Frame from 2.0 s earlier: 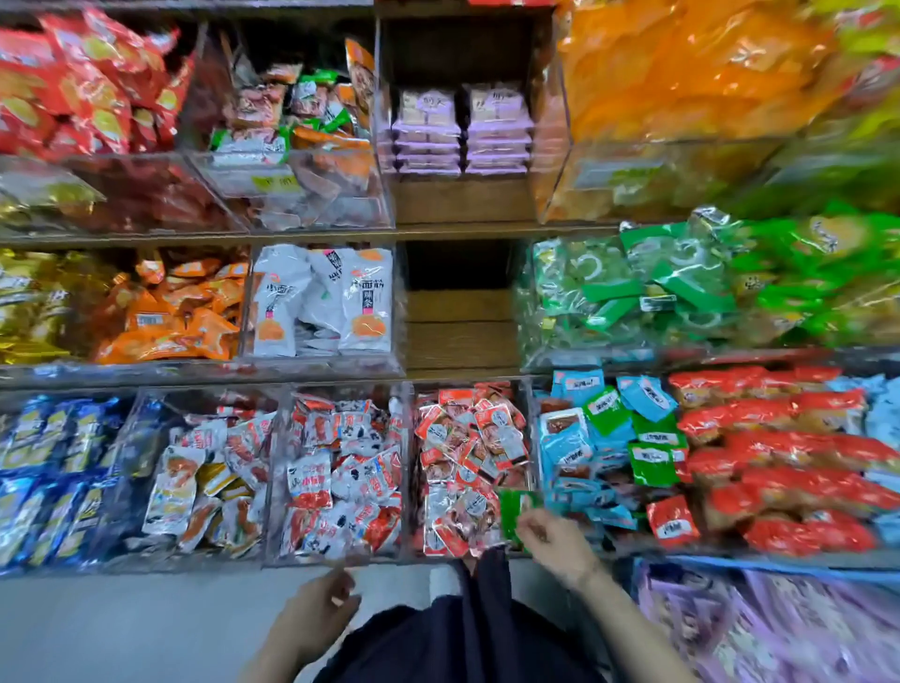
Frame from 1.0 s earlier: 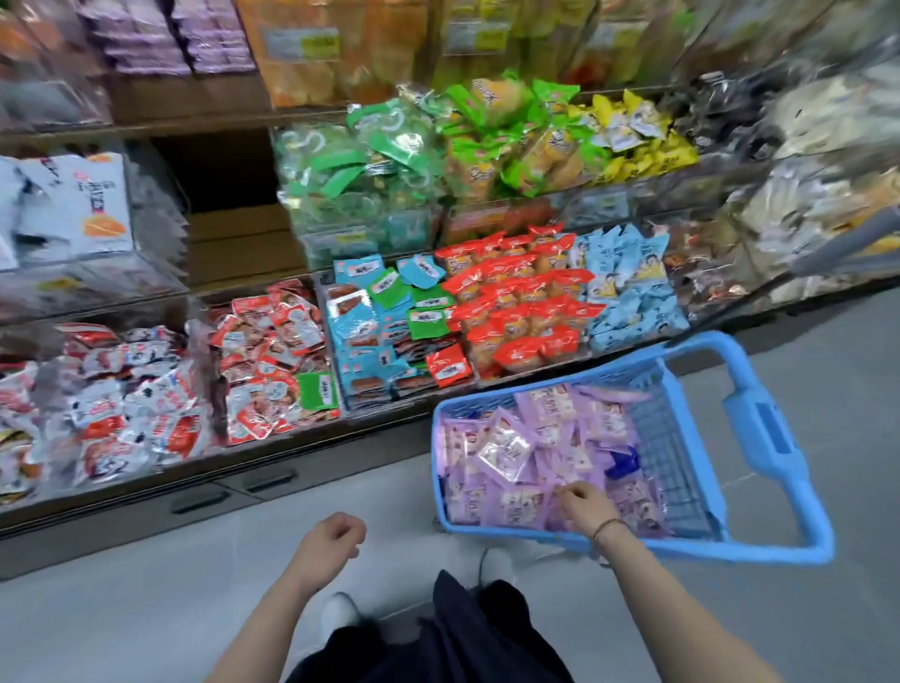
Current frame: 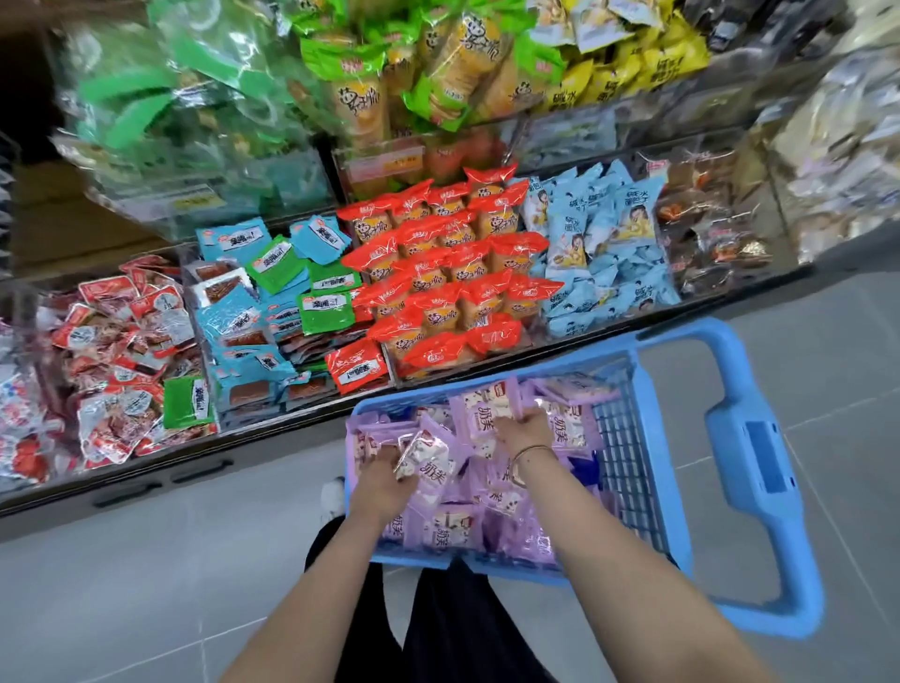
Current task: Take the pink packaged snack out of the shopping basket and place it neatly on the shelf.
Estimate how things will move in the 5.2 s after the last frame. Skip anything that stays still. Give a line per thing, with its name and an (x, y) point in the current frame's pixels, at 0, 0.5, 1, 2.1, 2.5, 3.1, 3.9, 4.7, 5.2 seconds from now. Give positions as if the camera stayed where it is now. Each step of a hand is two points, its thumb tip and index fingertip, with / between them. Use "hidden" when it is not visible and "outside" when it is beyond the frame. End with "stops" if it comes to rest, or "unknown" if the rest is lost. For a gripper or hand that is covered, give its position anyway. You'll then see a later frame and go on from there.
pink snack packet: (487, 410) (487, 410) (487, 410) (487, 410) (475, 426) (481, 424) (316, 503) outside outside
pink snack packet: (426, 456) (452, 466) (425, 467) (362, 466) (308, 483) (280, 488) (29, 606) outside outside
pink snack packet: hidden (407, 458) (325, 464) hidden hidden hidden hidden hidden hidden
left hand: (413, 474)/(399, 454) (419, 445)/(414, 448) (342, 469)/(327, 459) (388, 479)/(364, 463) (326, 489)/(306, 481) (301, 490)/(287, 483) (65, 606)/(105, 561) outside outside
right hand: (500, 424)/(512, 418) (464, 460)/(471, 464) (437, 481)/(445, 493) (402, 474)/(402, 485) (458, 437)/(456, 447) (469, 434)/(471, 440) (349, 509)/(343, 512) (36, 333)/(6, 335) outside

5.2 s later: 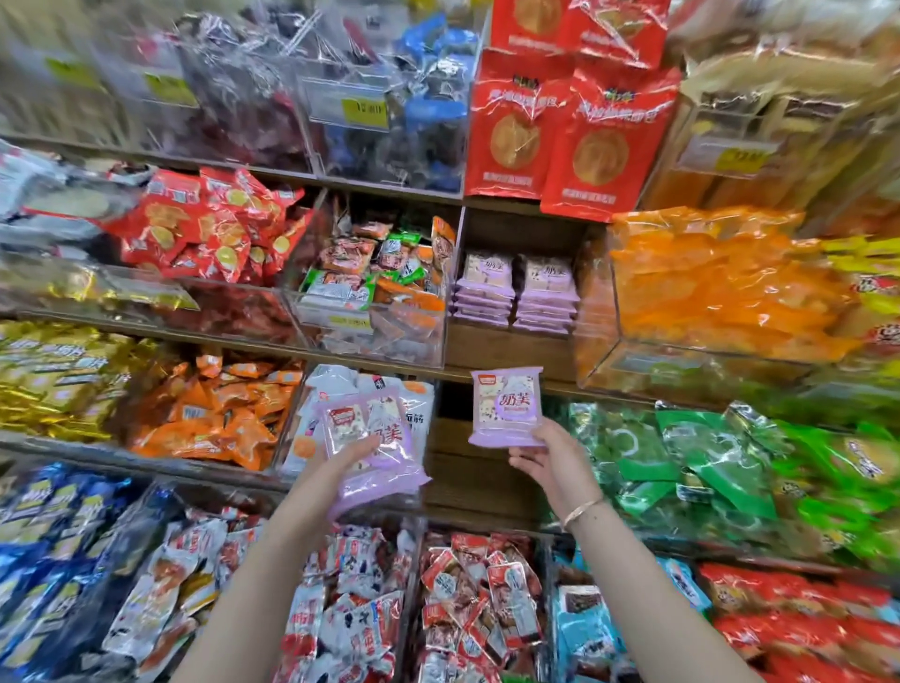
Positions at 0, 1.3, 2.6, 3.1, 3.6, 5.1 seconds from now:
pink snack packet: (506, 407) (488, 259) (488, 259) (488, 259) (488, 259) hidden
pink snack packet: (370, 441) (397, 402) (542, 269) (544, 267) stops
pink snack packet: hidden hidden (407, 394) (407, 401) (408, 405) (494, 253)
left hand: (373, 439)/(352, 423) (407, 402)/(396, 396) (427, 387)/(399, 390) (425, 402)/(409, 398) (426, 401)/(411, 402) (411, 436)/(417, 437)
right hand: (530, 428)/(514, 417) (465, 353)/(471, 353) (545, 273)/(546, 279) (527, 316)/(552, 287) (515, 323)/(532, 299) (506, 259)/(513, 263)

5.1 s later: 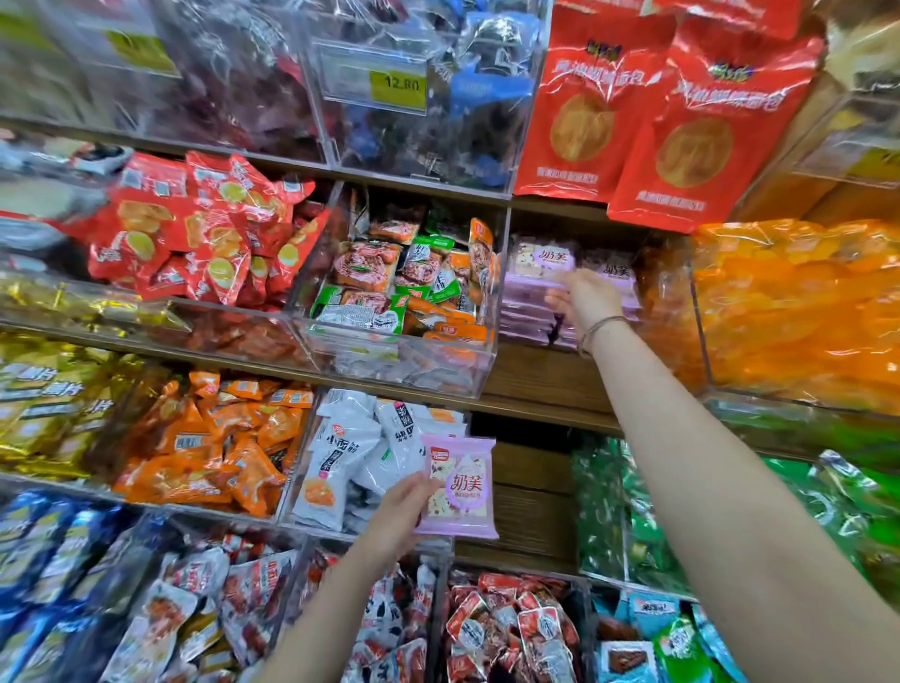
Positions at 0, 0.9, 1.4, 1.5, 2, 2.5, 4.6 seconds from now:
pink snack packet: (457, 486) (459, 486) (555, 444) (576, 416) (603, 279) (606, 270) hidden
left hand: (442, 480)/(449, 482) (441, 479)/(457, 484) (443, 488)/(420, 456) (442, 501)/(419, 468) (438, 505)/(420, 476) (439, 504)/(421, 475) outside
right hand: (557, 271)/(562, 272) (486, 468)/(499, 460) (583, 451)/(574, 457) (601, 424)/(591, 430) (627, 277)/(619, 282) (579, 331)/(595, 284) outside

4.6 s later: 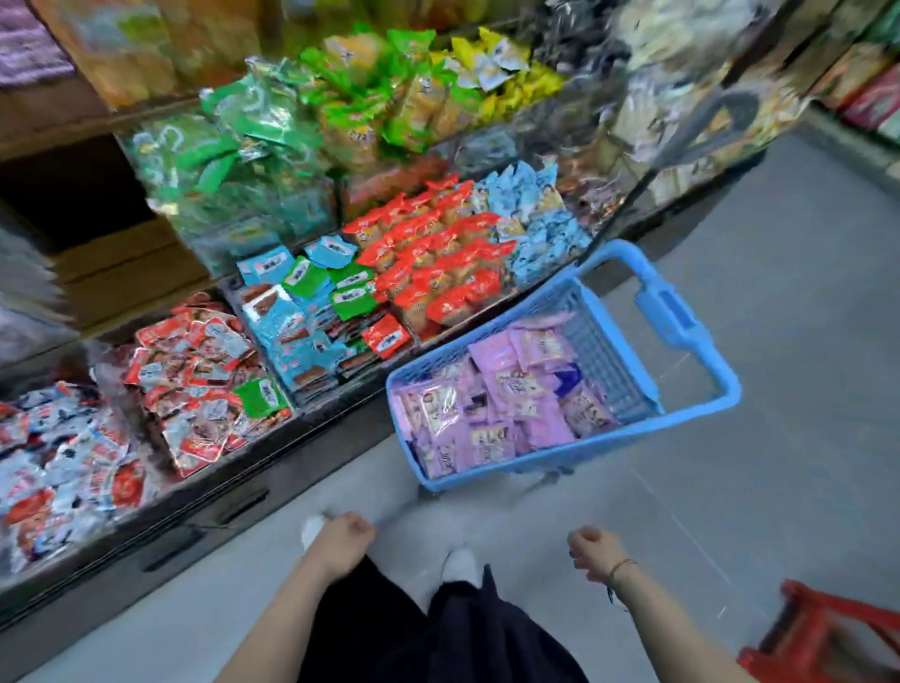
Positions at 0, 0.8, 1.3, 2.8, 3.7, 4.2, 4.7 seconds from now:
pink snack packet: (517, 390) (517, 390) (517, 390) (526, 364) (510, 359) (477, 394) (440, 440)
pink snack packet: (440, 408) (440, 408) (440, 408) (479, 409) hidden hidden hidden
left hand: (370, 531)/(373, 540) (392, 451)/(386, 447) (453, 482)/(414, 466) (476, 408)/(459, 406) (505, 348)/(506, 362) (490, 376)/(459, 389) (441, 437)/(434, 436)
right hand: (573, 551)/(574, 558) (577, 430)/(570, 431) (529, 395)/(532, 408) (532, 363)/(526, 357) (508, 361)/(496, 357) (536, 324)/(532, 335) (543, 322)/(541, 326)

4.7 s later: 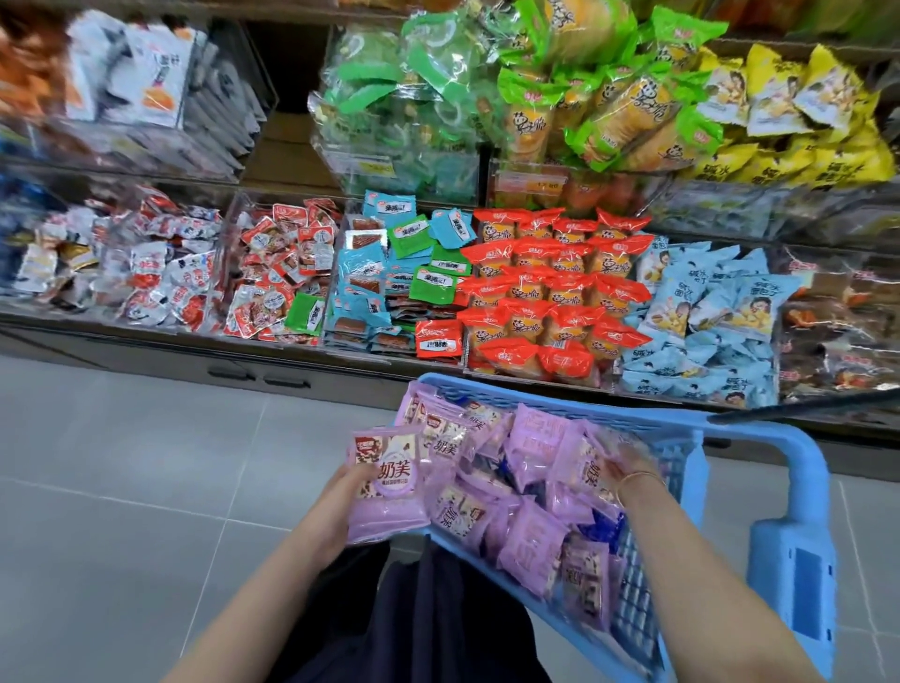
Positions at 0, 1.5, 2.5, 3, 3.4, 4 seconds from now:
pink snack packet: (591, 472) (587, 484) (355, 392) (268, 261) (247, 118) outside
pink snack packet: (385, 475) (364, 475) (143, 401) (76, 288) (61, 137) (46, 17)
left hand: (381, 473)/(386, 466) (379, 471)/(362, 473) (142, 405)/(166, 405) (74, 290)/(113, 300) (70, 145)/(79, 142) (40, 7)/(77, 27)
right hand: (619, 448)/(620, 448) (562, 475)/(557, 491) (340, 399)/(350, 395) (269, 267)/(261, 270) (252, 133)/(248, 134) outside

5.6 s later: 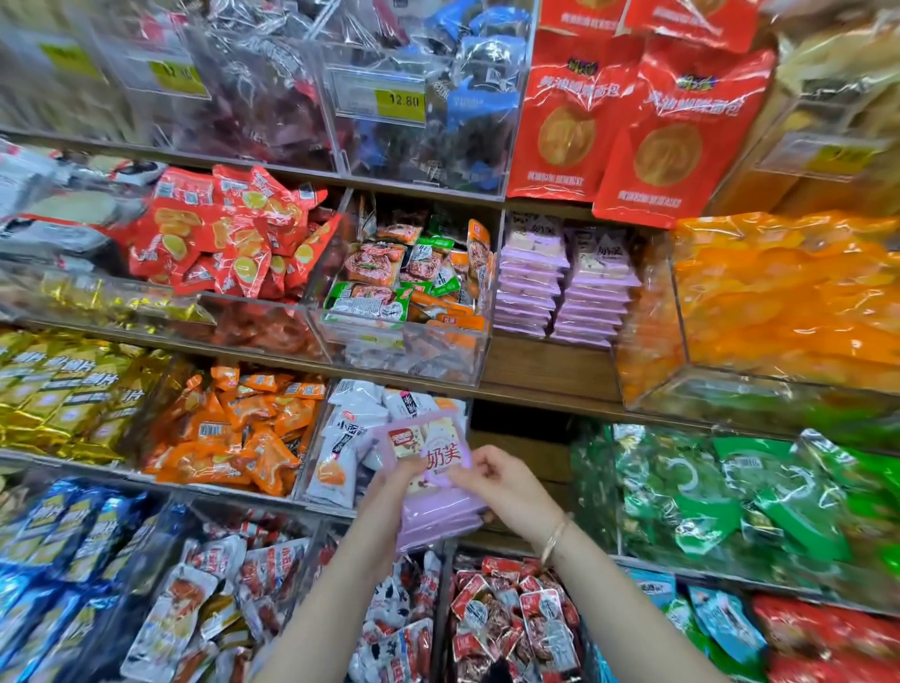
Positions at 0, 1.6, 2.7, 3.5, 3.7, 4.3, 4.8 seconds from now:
pink snack packet: (427, 462) (607, 247) stops
pink snack packet: hidden (417, 449) (580, 322) (537, 236) (534, 237) (539, 231) (539, 231)
pink snack packet: hidden hidden (426, 459) (415, 454) (414, 450) (500, 437) (584, 346)
left hand: (445, 465)/(438, 454) (416, 471)/(418, 454) (423, 456)/(410, 441) (414, 454)/(396, 434) (411, 451)/(399, 434) (487, 441)/(496, 422) (495, 301)/(471, 308)
right hand: (444, 473)/(454, 476) (614, 275)/(615, 279) (595, 339)/(579, 332) (556, 242)/(565, 234) (553, 238)/(569, 230) (510, 456)/(508, 441) (604, 351)/(587, 358)

